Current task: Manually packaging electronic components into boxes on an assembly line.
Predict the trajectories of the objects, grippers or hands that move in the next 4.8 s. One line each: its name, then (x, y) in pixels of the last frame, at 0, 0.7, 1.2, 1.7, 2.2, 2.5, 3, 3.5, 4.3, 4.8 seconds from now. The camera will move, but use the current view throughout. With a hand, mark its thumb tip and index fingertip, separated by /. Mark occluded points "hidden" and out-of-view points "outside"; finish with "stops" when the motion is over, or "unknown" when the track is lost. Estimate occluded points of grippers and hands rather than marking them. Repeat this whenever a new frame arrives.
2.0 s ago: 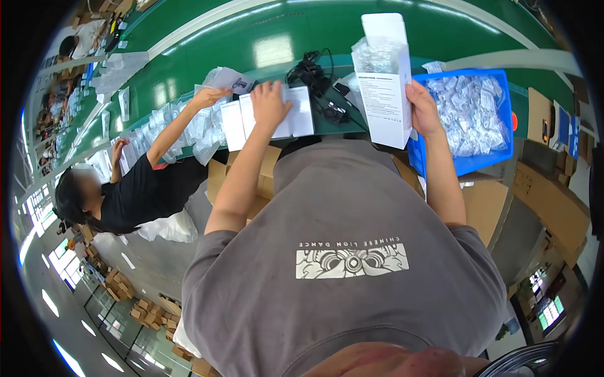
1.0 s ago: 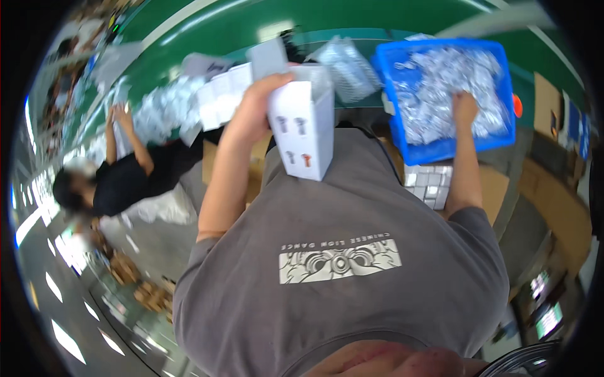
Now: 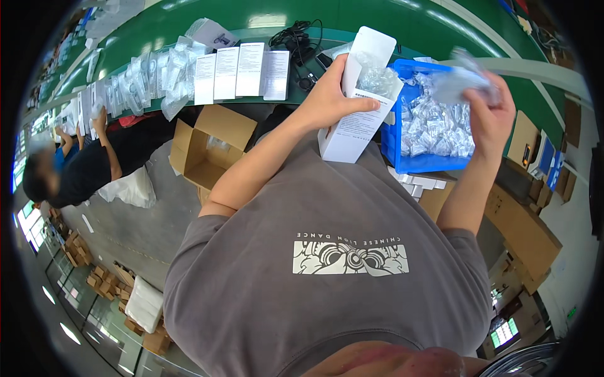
white printed product box: (359, 115) (351, 124) (351, 133) (344, 129) (343, 124) (341, 127) (335, 126) (334, 129) (329, 129) (308, 90)
small clear bag with cable: (464, 82) (368, 99) hidden hidden hidden hidden hidden hidden hidden hidden
left hand: (377, 108)/(358, 60) (369, 118)/(358, 64) (366, 127)/(353, 77) (350, 125)/(344, 86) (347, 122)/(349, 97) (349, 122)/(345, 98) (341, 116)/(318, 80) (340, 121)/(328, 84) (332, 119)/(324, 86) (290, 92)/(274, 67)
right hand: (458, 84)/(465, 67) (374, 104)/(369, 97) (374, 138)/(377, 125) (368, 115)/(360, 106) (369, 87)/(363, 82) (359, 61)/(353, 57) (337, 95)/(330, 86) (344, 99)/(337, 90) (337, 107)/(330, 100) (300, 95)/(308, 68)

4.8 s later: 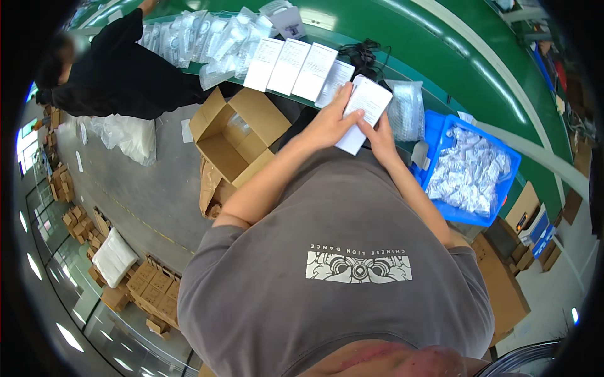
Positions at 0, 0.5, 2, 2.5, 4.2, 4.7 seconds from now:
white printed product box: (363, 113) (338, 83) stops
white printed product box: (286, 21) (278, 15) (410, 153) (425, 169) (416, 164) (419, 164)
left hand: (356, 114)/(347, 82) (291, 27)/(264, 5) (414, 104)/(411, 104) (434, 127)/(430, 102) (411, 154)/(426, 130) (416, 148)/(424, 126)
right hand: (360, 118)/(374, 94) (345, 94)/(358, 79) (475, 189)/(475, 188) (495, 165)/(498, 152) (462, 107)/(460, 97) (439, 114)/(435, 99)

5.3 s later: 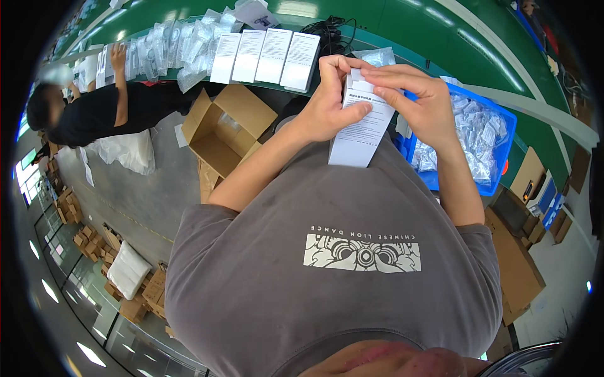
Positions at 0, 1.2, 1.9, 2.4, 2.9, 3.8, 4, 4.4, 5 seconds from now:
white printed product box: (361, 121) (217, 60) stops
white printed product box: (256, 14) outside (320, 86) (345, 109) (349, 113) (363, 107) (378, 113) (331, 96) (258, 81)
small clear bag with cable: hidden hidden hidden hidden hidden (492, 104) (421, 56) (352, 47) hidden
left hand: (369, 106)/(357, 67) (188, 23)/(189, 15) (300, 37)/(327, 45) (320, 48)/(334, 51) (321, 58)/(344, 61) (355, 59)/(365, 50) (372, 72)/(376, 57) (331, 59)/(336, 43) (282, 54)/(281, 29)
right hand: (379, 93)/(370, 80) outside (440, 129)/(451, 128) (454, 149)/(462, 148) (463, 155)/(462, 156) (500, 112)/(508, 102) (426, 65)/(431, 41) (369, 42)/(370, 24) (302, 78)/(299, 62)

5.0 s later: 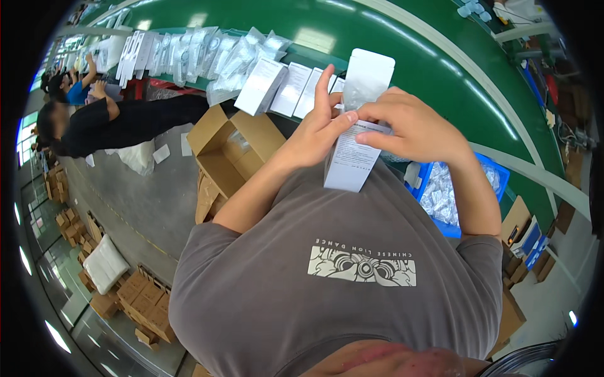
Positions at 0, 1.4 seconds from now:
white printed product box: (356, 149) (334, 126)
left hand: (350, 112)/(346, 84) (342, 109)/(335, 76)
right hand: (367, 141)/(364, 125) (352, 92)/(344, 83)

